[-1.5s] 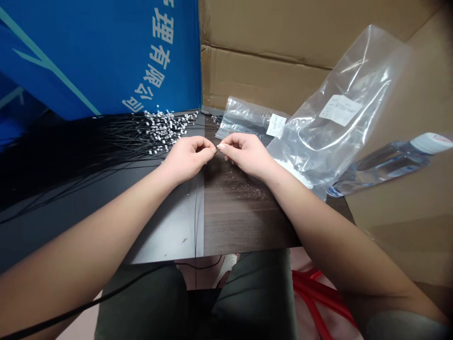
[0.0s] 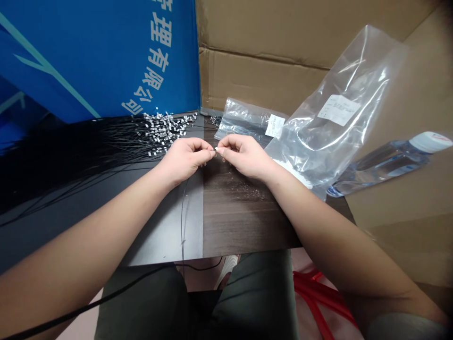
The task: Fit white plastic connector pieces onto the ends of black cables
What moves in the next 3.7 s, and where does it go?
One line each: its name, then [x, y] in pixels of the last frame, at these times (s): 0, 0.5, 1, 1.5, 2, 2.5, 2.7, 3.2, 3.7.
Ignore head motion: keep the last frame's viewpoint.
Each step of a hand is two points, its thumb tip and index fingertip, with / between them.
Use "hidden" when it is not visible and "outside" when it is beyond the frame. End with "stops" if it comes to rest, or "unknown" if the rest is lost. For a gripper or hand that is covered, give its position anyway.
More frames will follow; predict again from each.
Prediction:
left hand: [217, 154]/[214, 156] [218, 155]/[214, 157] [218, 154]/[214, 157] [220, 158]/[214, 160] [127, 108]/[127, 115] [266, 209]/[253, 209] [261, 214]/[244, 214] [265, 214]/[248, 214] [264, 212]/[246, 212]
right hand: [218, 151]/[220, 155] [219, 152]/[221, 156] [215, 150]/[219, 154] [220, 142]/[226, 148] [241, 123]/[242, 128] [235, 138]/[233, 139] [223, 133]/[221, 135] [200, 120]/[200, 123] [203, 96]/[203, 99]

